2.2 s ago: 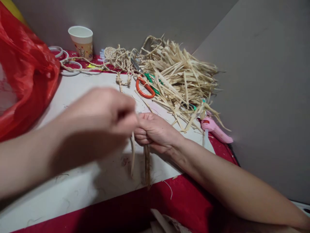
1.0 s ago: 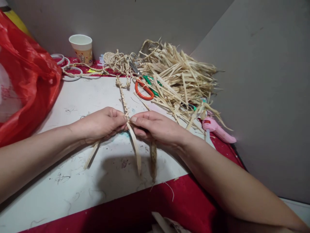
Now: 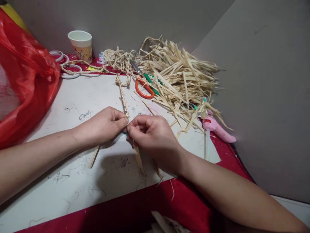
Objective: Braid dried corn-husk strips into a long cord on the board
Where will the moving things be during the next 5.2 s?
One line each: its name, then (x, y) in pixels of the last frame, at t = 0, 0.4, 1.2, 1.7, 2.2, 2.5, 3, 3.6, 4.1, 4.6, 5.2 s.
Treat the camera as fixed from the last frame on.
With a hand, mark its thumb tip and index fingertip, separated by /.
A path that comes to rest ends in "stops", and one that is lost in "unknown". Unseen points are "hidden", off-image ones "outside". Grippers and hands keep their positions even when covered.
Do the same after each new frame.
braided corn-husk cord: (124, 107) (125, 107) (125, 106) (125, 107) (126, 106) (126, 107) (127, 107) (127, 108) (127, 112) (125, 104) (127, 99)
left hand: (128, 125)/(123, 135) (129, 126)/(122, 134) (134, 122)/(129, 129) (133, 127)/(129, 132) (132, 126)/(132, 135) (127, 125)/(121, 134) (122, 137)/(124, 140) (125, 158)/(136, 144) (123, 90)/(129, 103) (135, 132)/(135, 132) (143, 116)/(139, 132)
right hand: (128, 130)/(130, 137) (128, 137)/(127, 137) (133, 116)/(132, 125) (127, 120)/(132, 131) (128, 123)/(140, 129) (130, 124)/(138, 131) (130, 123)/(143, 130) (129, 124)/(133, 133) (129, 127)/(139, 132) (131, 125)/(136, 131) (135, 117)/(139, 125)

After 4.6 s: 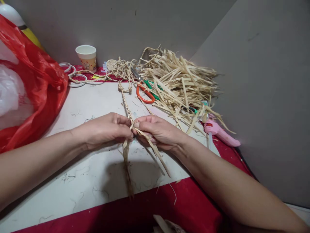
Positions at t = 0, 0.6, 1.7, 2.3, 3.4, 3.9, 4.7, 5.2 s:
left hand: (136, 136)/(137, 135) (143, 121)/(140, 135) (129, 125)/(123, 135) (131, 130)/(129, 137) (132, 132)/(124, 138) (137, 130)/(130, 136) (132, 134)/(128, 143) (122, 139)/(123, 143)
right hand: (132, 129)/(138, 134) (136, 121)/(140, 129) (128, 128)/(131, 135) (133, 132)/(133, 138) (132, 142)/(136, 152) (144, 123)/(151, 138) (134, 132)/(147, 135) (133, 130)/(138, 139)

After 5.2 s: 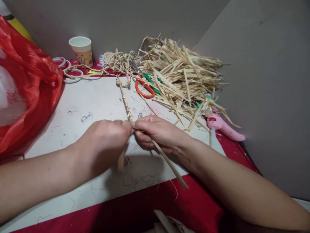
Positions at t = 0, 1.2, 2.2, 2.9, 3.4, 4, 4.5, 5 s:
wide brownish husk strip: hidden (108, 166) (108, 166) (108, 166) (108, 166) (129, 157) (159, 117) (159, 117)
left hand: (120, 136)/(121, 140) (126, 113)/(124, 122) (131, 123)/(123, 131) (131, 126)/(122, 132) (129, 120)/(120, 129) (127, 120)/(121, 130) stops
right hand: (131, 127)/(136, 136) (130, 121)/(135, 129) (128, 128)/(130, 135) (136, 127)/(133, 130) (141, 198)/(131, 188) (157, 192)/(165, 196) (197, 64)/(194, 66) (209, 38)/(206, 43)

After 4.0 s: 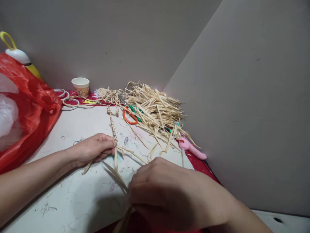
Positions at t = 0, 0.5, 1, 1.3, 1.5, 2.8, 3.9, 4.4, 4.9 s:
wide brownish husk strip: (118, 178) (142, 142) stops
short forked husk strip: hidden hidden (162, 76) (161, 88) hidden hidden hidden hidden hidden
long pale husk strip: hidden hidden hidden hidden hidden hidden (141, 168) (126, 178) (122, 179)
left hand: (117, 145)/(111, 153) (117, 146)/(112, 154) (118, 145)/(113, 153) (118, 145)/(113, 154) (118, 145)/(112, 154) (119, 145)/(113, 155) (120, 146)/(116, 155) (120, 149)/(113, 156) (120, 147)/(116, 159)
right hand: (139, 207)/(146, 212) (165, 104)/(164, 104) (168, 92)/(168, 94) (168, 100)/(166, 100) (162, 110)/(165, 114) (154, 113)/(149, 107) (134, 139)/(138, 138) (119, 154)/(124, 149) (117, 150)/(126, 148)

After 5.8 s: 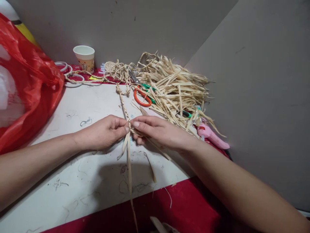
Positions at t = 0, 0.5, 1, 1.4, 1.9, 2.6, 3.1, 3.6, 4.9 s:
long pale husk strip: (130, 172) (129, 173) (129, 165) (113, 178) (96, 140) hidden hidden hidden hidden
left hand: (134, 133)/(128, 142) (132, 133)/(127, 141) (128, 137)/(123, 145) (127, 136)/(128, 134) (121, 153)/(126, 146) (135, 137)/(138, 140) (128, 136)/(126, 145) (130, 135)/(130, 142) (134, 137)/(132, 146)
right hand: (131, 125)/(133, 135) (129, 129)/(138, 138) (129, 136)/(136, 143) (130, 135)/(131, 142) (129, 135)/(141, 145) (130, 135)/(135, 141) (130, 135)/(133, 144) (131, 136)/(133, 143) (130, 154)/(142, 164)

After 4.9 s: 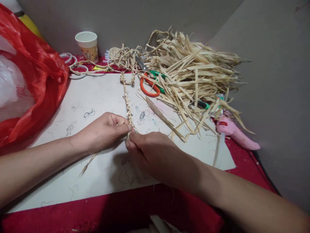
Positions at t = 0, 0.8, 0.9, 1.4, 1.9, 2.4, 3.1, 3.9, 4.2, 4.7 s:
left hand: (134, 129)/(131, 139) (133, 133)/(125, 138) (128, 125)/(120, 131) (128, 125)/(125, 125) (129, 126)/(129, 124) (130, 127)/(130, 124) (124, 130)/(125, 134) (131, 144)/(135, 139) (122, 120)/(127, 124) (127, 132)/(128, 140)
right hand: (129, 146)/(141, 157) (135, 129)/(144, 138) (136, 129)/(144, 137) (136, 129)/(143, 137) (134, 129)/(141, 138) (134, 129)/(142, 138) (130, 129)/(136, 144) (129, 127)/(139, 139) (126, 126)/(129, 137) (128, 131)/(131, 140)

